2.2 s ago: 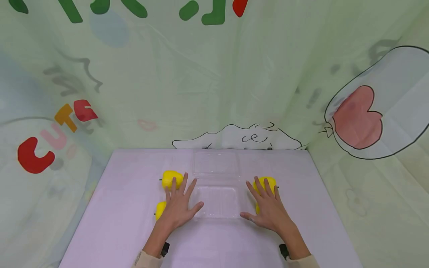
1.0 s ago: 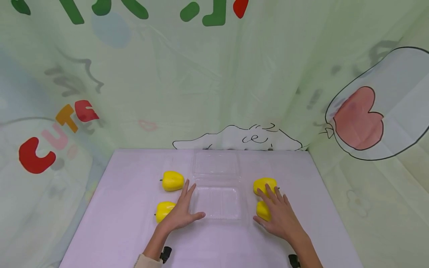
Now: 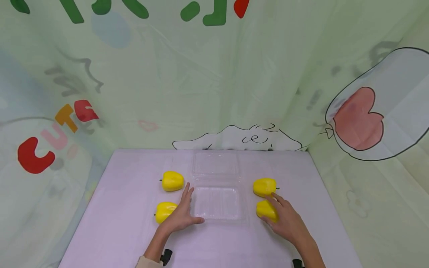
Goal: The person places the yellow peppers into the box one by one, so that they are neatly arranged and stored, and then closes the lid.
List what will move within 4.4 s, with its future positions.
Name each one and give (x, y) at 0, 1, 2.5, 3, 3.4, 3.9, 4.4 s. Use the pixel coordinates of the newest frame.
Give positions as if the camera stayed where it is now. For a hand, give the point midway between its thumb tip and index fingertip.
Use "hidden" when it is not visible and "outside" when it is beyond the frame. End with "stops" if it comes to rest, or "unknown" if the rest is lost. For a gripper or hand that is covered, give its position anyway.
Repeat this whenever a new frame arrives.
yellow bell pepper: (267, 211) (268, 210) (269, 210) (268, 208) (266, 207) (261, 205) (251, 206)
right hand: (273, 207) (277, 208) (277, 207) (277, 205) (274, 204) (271, 202) (260, 203)

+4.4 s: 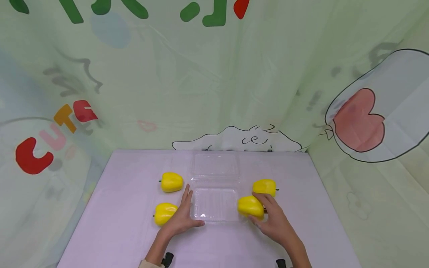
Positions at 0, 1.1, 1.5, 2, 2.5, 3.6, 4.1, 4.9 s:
yellow bell pepper: (251, 207) (232, 208) (231, 208) stops
right hand: (259, 205) (241, 206) (240, 206) (240, 207) (239, 207) (238, 208) (239, 205) (241, 205)

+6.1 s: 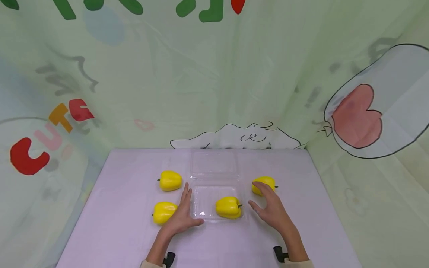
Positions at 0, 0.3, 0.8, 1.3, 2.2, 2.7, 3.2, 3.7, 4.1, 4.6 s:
yellow bell pepper: (263, 186) (263, 186) (263, 186) (263, 186) (262, 186) (262, 186) (262, 186) (262, 185) (261, 183) (254, 182)
right hand: (260, 192) (269, 188) (277, 184) (278, 184) (276, 184) (276, 184) (277, 184) (277, 184) (275, 182) (268, 181)

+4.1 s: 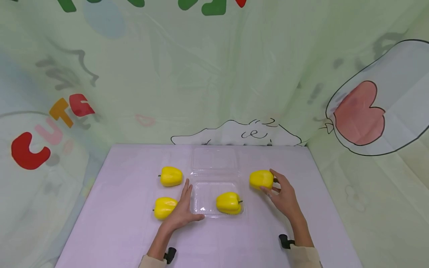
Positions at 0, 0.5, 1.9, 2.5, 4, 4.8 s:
yellow bell pepper: (261, 180) (255, 179) (242, 178) (236, 179) (229, 181) (229, 182)
right hand: (275, 179) (269, 178) (255, 178) (249, 179) (243, 180) (242, 181)

